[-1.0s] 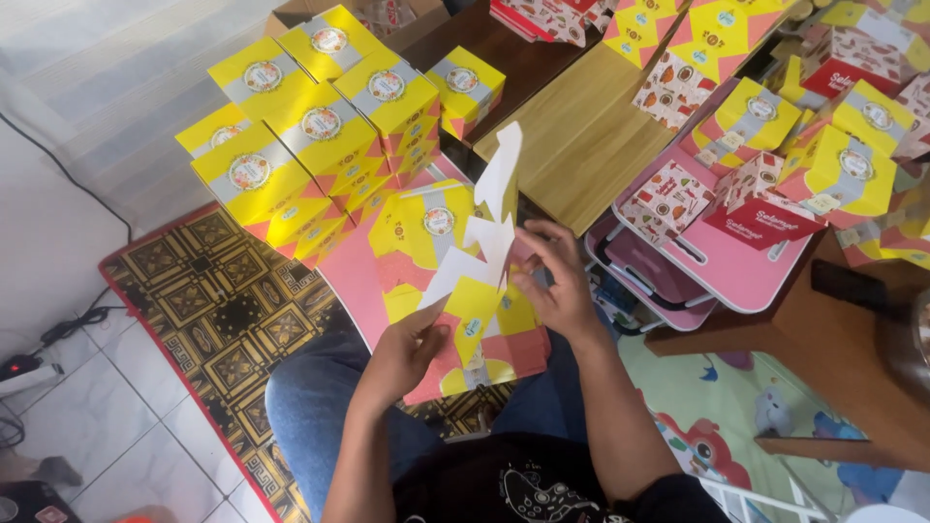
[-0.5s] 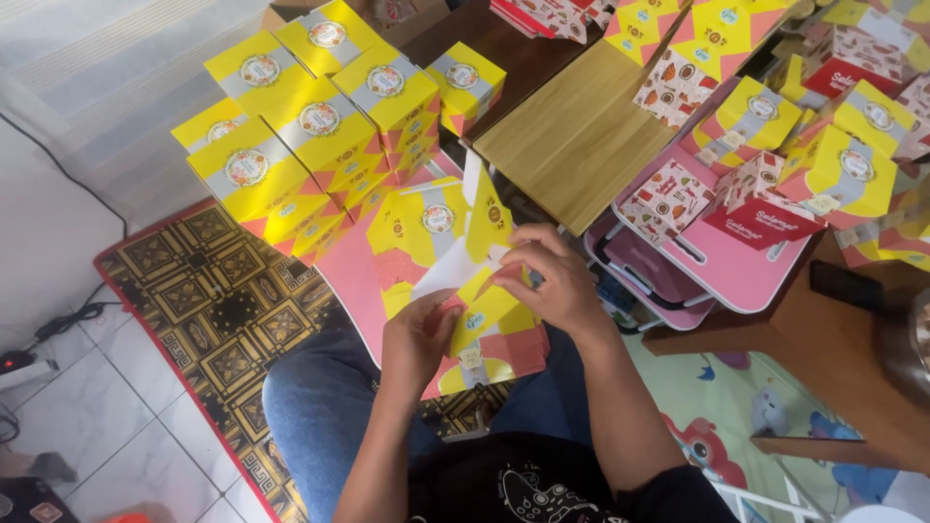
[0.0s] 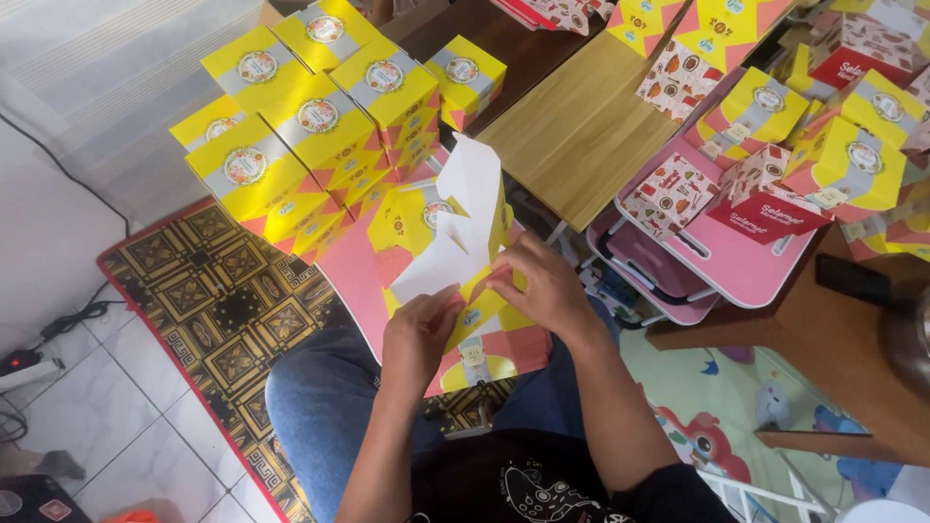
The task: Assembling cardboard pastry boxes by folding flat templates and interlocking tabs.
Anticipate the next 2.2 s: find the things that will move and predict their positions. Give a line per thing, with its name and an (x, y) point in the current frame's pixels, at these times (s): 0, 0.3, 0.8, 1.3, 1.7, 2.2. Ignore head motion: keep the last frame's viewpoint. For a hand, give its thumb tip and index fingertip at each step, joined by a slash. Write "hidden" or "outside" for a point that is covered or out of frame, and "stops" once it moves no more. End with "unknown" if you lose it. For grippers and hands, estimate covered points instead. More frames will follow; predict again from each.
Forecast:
yellow and pink cardboard pastry box template: (468, 261) (469, 259) (473, 263) (469, 268) (471, 265) (473, 280)
left hand: (455, 310)/(454, 288) (454, 310)/(454, 288) (452, 315)/(455, 301) (455, 315)/(460, 300) (455, 320)/(459, 307) (458, 317)/(460, 308)

